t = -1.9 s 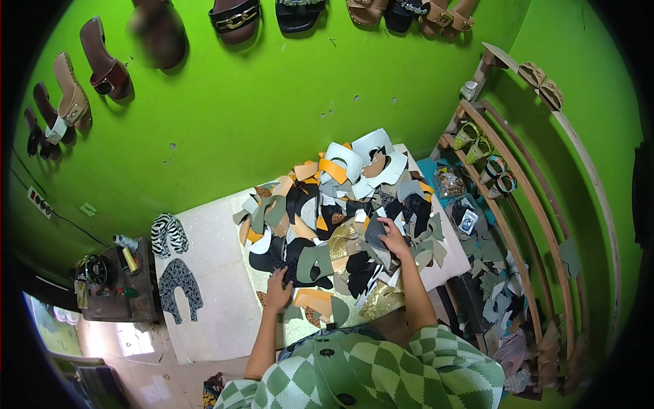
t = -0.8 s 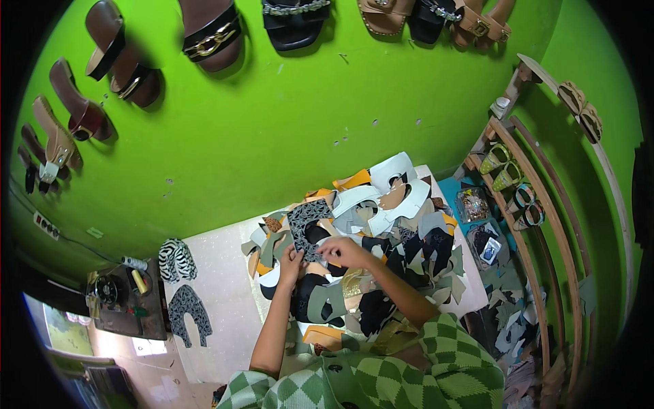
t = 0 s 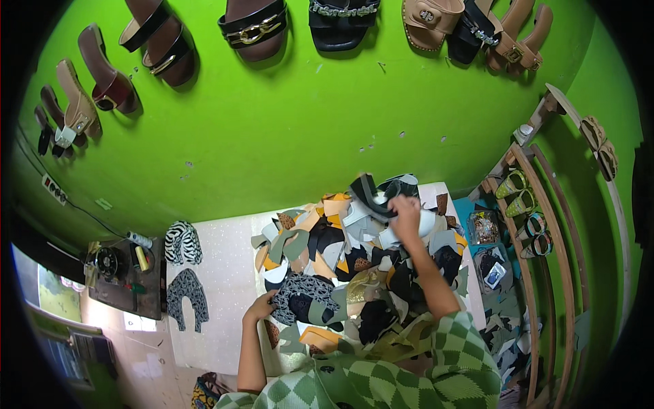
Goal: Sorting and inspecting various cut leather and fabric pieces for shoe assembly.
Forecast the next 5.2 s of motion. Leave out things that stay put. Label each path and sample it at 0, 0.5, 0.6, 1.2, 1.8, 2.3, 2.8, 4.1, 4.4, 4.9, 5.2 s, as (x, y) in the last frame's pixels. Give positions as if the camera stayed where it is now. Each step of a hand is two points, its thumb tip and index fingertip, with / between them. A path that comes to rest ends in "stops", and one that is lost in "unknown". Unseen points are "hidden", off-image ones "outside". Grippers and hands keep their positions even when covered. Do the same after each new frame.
gray patterned U-shaped piece with uneven legs: (301, 285) (301, 307) (301, 312) (287, 322) (328, 276) (333, 279) (313, 267) (270, 323) (277, 326) stops
gray patterned arch-shaped piece: (401, 188) (401, 188) (401, 188) (401, 188) (397, 193) (411, 179) (403, 189) (285, 301) (309, 322) (261, 350) (271, 321)
black curved leather piece: (370, 198) (332, 258) (331, 254) stops
large black leather cutout: hidden hidden hidden hidden (396, 184) (410, 168) (384, 224) (284, 291) (291, 280) stops
left hand: (278, 309)/(282, 294) (280, 326)/(278, 318) (282, 332)/(282, 326) (268, 329)/(265, 323) (317, 279)/(309, 272) (313, 278)/(312, 274) (289, 285)/(286, 277) (249, 328)/(244, 320) (245, 329)/(236, 320) (250, 324)/(244, 314) (248, 317)/(243, 307)
right hand: (393, 218)/(391, 208) (338, 296)/(335, 283) (327, 291)/(331, 275) (384, 240)/(389, 228) (406, 186)/(421, 176) (423, 176)/(427, 173) (423, 189)/(419, 185) (330, 301)/(335, 290) (338, 277)/(345, 275) (344, 274)/(348, 263) (324, 294)/(328, 273)

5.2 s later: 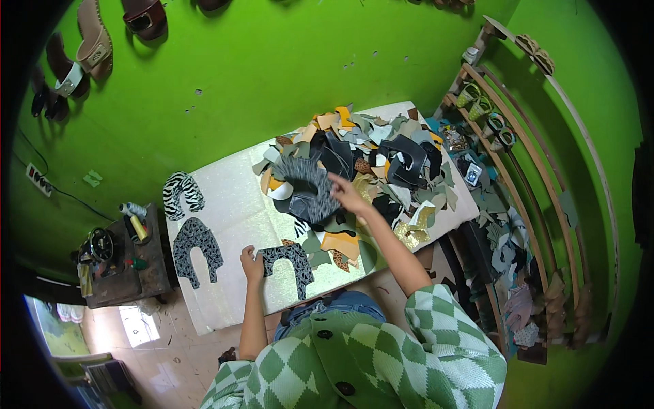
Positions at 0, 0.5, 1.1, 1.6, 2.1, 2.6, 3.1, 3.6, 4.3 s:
gray patterned arch-shaped piece: (311, 179) (305, 203) stops
tan leaf-shaped piece with white back: hidden hidden (339, 201) (337, 190) (315, 203) (298, 213) (272, 219) (261, 233) (296, 247)
small black leather piece: hidden (382, 210) (358, 212) (352, 218) (364, 221) (364, 218) (362, 213) (355, 204) (345, 190)
left hand: (259, 255)/(251, 247) (265, 264)/(255, 254) (265, 259)/(255, 249) (267, 258)/(258, 247) (305, 228)/(301, 218) (287, 235)/(284, 223) (262, 237)/(261, 229) (253, 249)/(253, 242) (289, 255)/(288, 250)
right hand: (330, 197)/(329, 178) (402, 200)/(417, 195) (354, 216)/(355, 200) (357, 218)/(360, 201) (322, 225)/(324, 211) (358, 231)/(360, 210) (367, 220)/(369, 206) (331, 217)/(340, 188) (299, 257)/(293, 240)

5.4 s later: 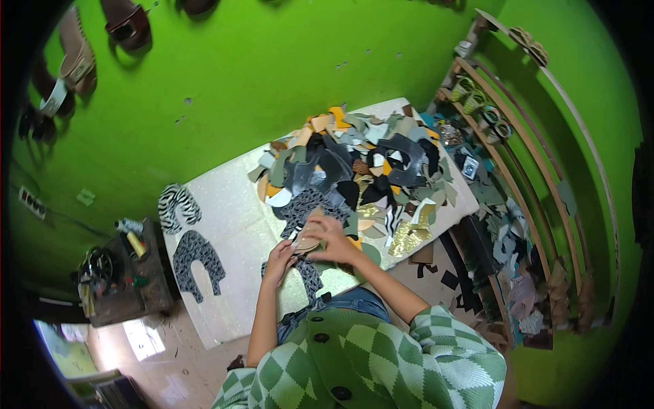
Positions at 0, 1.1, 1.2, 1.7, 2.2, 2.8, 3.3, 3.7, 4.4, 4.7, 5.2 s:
small gray patterned toe piece: hidden hidden hidden hidden hidden hidden hidden (398, 156) (399, 154) (395, 137) (311, 199)
black U-shaped leather piece: (406, 160) (406, 160) (406, 160) (406, 160) (400, 148) (356, 174) (336, 144) (332, 153) stops
tan leaf-shaped piece with white back: (309, 235) (340, 234) (348, 229) (383, 217) (372, 218) stops
light blue-gray leather piece: hidden hidden hidden hidden hidden (455, 113) (455, 113) (415, 164) (409, 182) stops
left hand: (292, 248)/(293, 244) (326, 253)/(326, 248) (331, 248)/(332, 244) (336, 229)/(341, 225) (331, 237)/(326, 209) (329, 237)/(325, 211) (329, 237)/(325, 211) (328, 238)/(324, 212) (332, 236)/(328, 210) (332, 237)/(327, 211) (318, 213)/(304, 205)
right hand: (312, 249)/(307, 238) (342, 255)/(343, 253) (349, 249)/(348, 248) (389, 230)/(389, 229) (397, 165)/(411, 146) (366, 180)/(368, 172) (367, 147)/(381, 122) (406, 192)/(402, 182) (403, 157)/(401, 149) (400, 132)/(407, 128) (327, 199)/(325, 189)

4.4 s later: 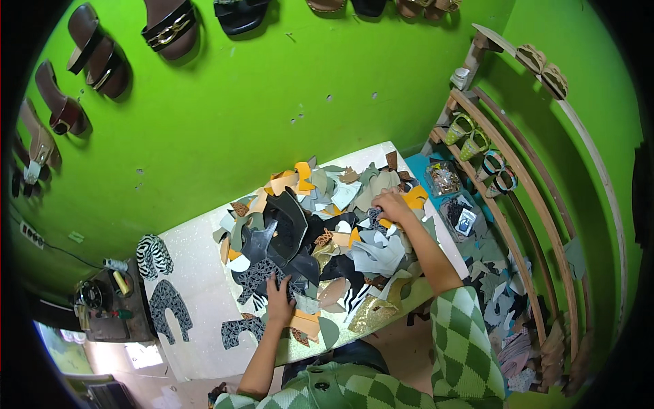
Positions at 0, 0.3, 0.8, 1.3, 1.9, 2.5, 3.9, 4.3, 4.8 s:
small gray patterned toe piece: (374, 216) (364, 203) (260, 276) (222, 312) (231, 329) (215, 307) (247, 307) stops
left hand: (293, 303)/(288, 278) (293, 304)/(287, 279) (268, 289)/(256, 278) (222, 316)/(224, 316) (230, 332)/(220, 314) (220, 317)/(221, 314) (235, 320)/(233, 319) (235, 321)/(230, 321) (232, 326)/(230, 326)
right hand: (379, 219)/(377, 210) (371, 196)/(379, 190) (275, 278)/(276, 266) (235, 310)/(235, 305) (255, 284)/(262, 283) (246, 328)/(249, 320) (265, 313)/(271, 310) stops

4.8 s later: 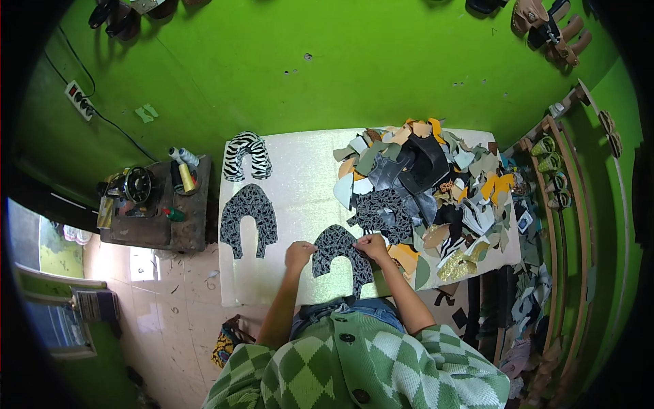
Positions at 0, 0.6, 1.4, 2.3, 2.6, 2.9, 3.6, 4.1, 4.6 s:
left hand: (316, 250)/(311, 249) (318, 248)/(314, 247) (316, 247)/(313, 247) (332, 268)/(331, 252) (336, 270)/(332, 251) (335, 267)/(333, 250) stops
right hand: (355, 246)/(362, 243) (359, 237)/(361, 235) (359, 237)/(362, 237) (353, 259)/(348, 246) (351, 262)/(348, 247) (348, 260)/(346, 245) (349, 260)/(344, 246) (350, 260)/(342, 246) (356, 252)/(346, 244)

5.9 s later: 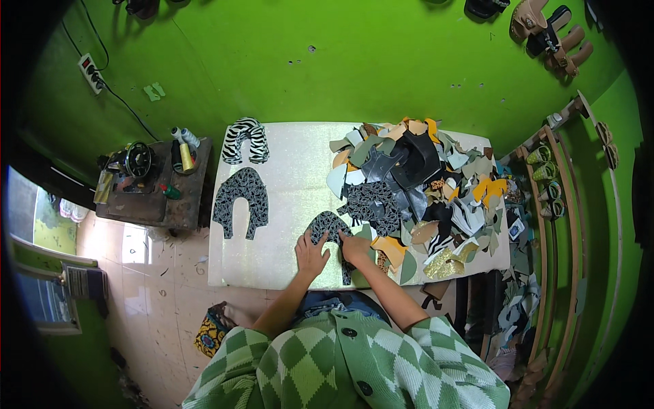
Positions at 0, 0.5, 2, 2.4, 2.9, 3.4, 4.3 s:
gray patterned U-shaped piece with uneven legs: (332, 236) (332, 236) (331, 235) (330, 238) (329, 239) (331, 240) (251, 193)
small gray patterned toe piece: (327, 222) (327, 222) (327, 221) (326, 225) (326, 225) (326, 228) (249, 178)
left hand: (328, 252)/(327, 234) (319, 249)/(319, 234) (307, 231)/(298, 229) (309, 236)/(299, 233) (311, 240)/(301, 239) (311, 241)/(305, 241) (235, 188)/(233, 187)
right hand: (350, 248)/(340, 231) (345, 243)/(336, 232) (347, 229)/(354, 226) (347, 231)/(353, 231) (350, 236)/(351, 232) (346, 237)/(350, 233) (267, 190)/(271, 191)

